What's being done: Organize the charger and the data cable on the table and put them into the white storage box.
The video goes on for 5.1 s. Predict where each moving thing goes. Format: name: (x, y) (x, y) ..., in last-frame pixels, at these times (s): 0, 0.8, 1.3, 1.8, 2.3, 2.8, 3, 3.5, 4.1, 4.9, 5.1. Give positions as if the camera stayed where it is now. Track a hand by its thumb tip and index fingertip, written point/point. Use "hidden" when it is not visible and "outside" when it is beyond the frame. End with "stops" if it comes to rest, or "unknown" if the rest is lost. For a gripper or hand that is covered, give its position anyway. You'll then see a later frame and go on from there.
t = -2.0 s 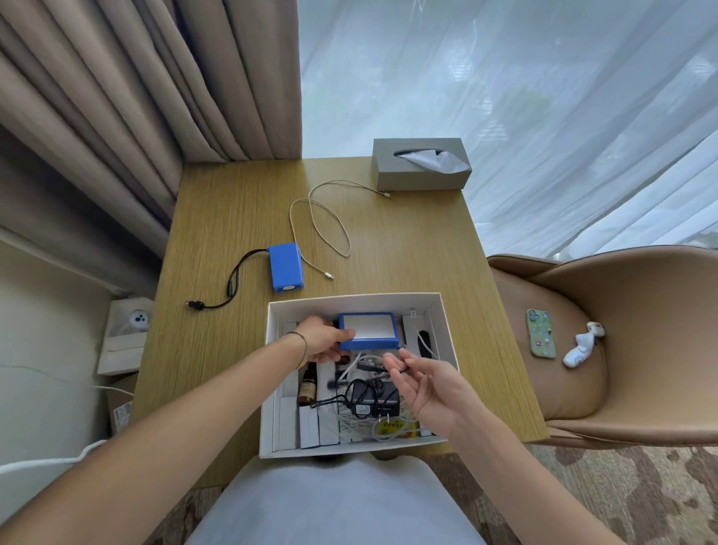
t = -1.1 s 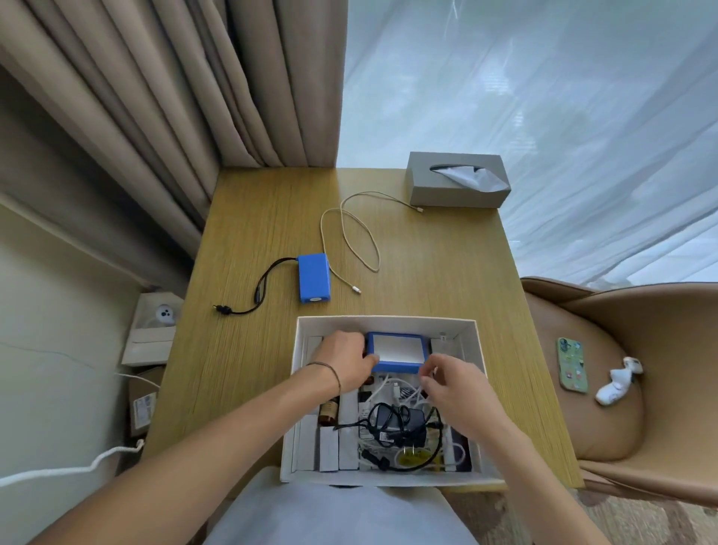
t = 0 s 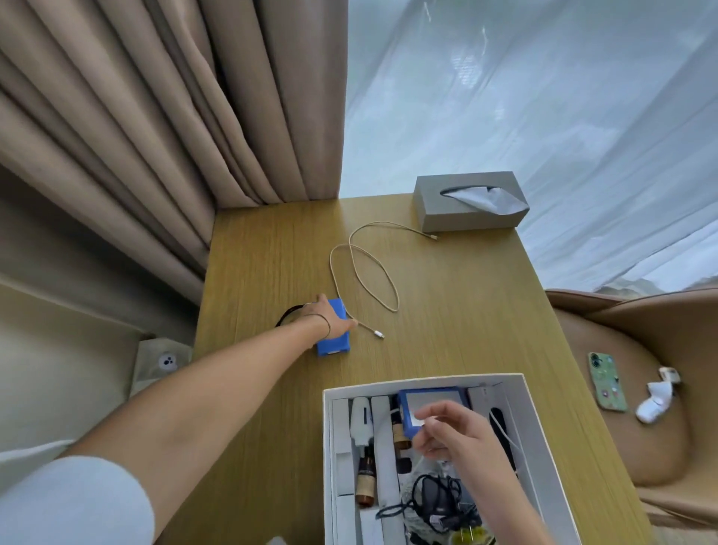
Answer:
blue battery pack with black cord: (332, 327) (294, 347) (204, 432) (361, 489) (389, 442) (370, 450) (366, 455) (373, 462) stops
left hand: (355, 319)/(318, 291) (309, 344)/(296, 310) (128, 471)/(213, 373) (366, 497)/(377, 454) (376, 477)/(391, 452) (358, 512)/(385, 490) (357, 531)/(384, 489) (399, 499)/(402, 474) (370, 333)/(381, 333) (352, 248)/(338, 236) (343, 245)/(340, 241)
right hand: (429, 425)/(415, 423) (411, 412)/(398, 422) (272, 402)/(243, 381) (431, 457)/(445, 487) (466, 453)/(477, 484) (445, 484)/(461, 503) (422, 508)/(465, 517) (443, 468)/(454, 489) (441, 340)/(438, 354) (391, 271)/(391, 281) (388, 271)/(387, 282)

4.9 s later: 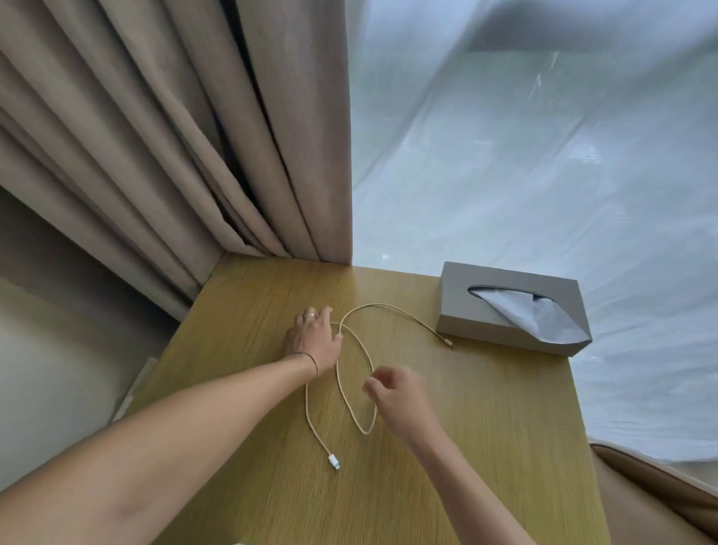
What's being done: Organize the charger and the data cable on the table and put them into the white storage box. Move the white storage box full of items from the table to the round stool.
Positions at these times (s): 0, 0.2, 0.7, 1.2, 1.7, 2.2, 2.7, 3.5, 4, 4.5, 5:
white data cable: (346, 339) (340, 337) (356, 365) (323, 442) outside outside outside outside outside outside outside
left hand: (339, 333)/(330, 313) (332, 325)/(332, 319) (364, 362)/(353, 372) (317, 407)/(337, 439) (134, 438)/(156, 447) outside outside outside outside outside outside
right hand: (368, 381)/(365, 396) (363, 382)/(360, 395) (380, 369)/(382, 341) (275, 497)/(335, 375) outside/(207, 522) outside outside outside outside outside outside

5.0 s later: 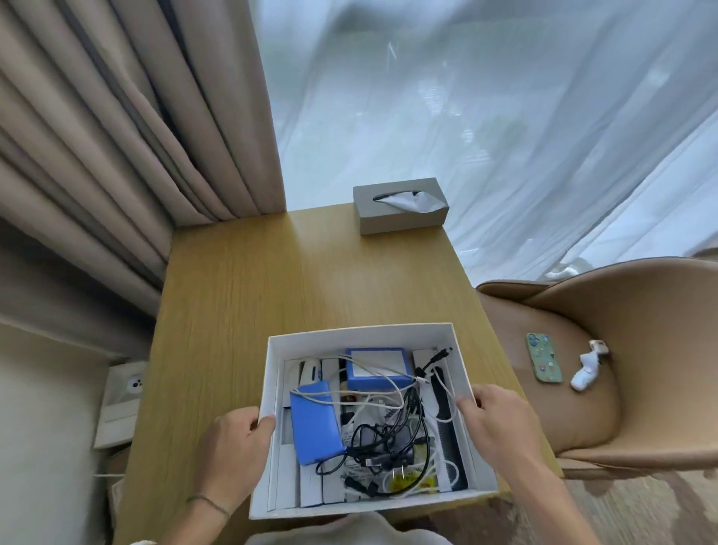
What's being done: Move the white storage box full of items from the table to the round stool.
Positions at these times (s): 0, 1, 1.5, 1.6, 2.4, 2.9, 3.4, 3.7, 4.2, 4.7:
blue battery pack with white label: (379, 369) outside outside hidden hidden hidden hidden hidden hidden hidden
blue battery pack with black cord: (316, 423) outside outside outside hidden hidden hidden hidden hidden hidden
white data cable: (359, 393) outside outside hidden hidden hidden hidden hidden hidden hidden
white storage box: (369, 419) outside outside outside hidden hidden hidden hidden hidden hidden
left hand: (272, 417)/(253, 444) (362, 527)/outside outside outside unknown
right hand: (460, 392)/(483, 423) outside unknown

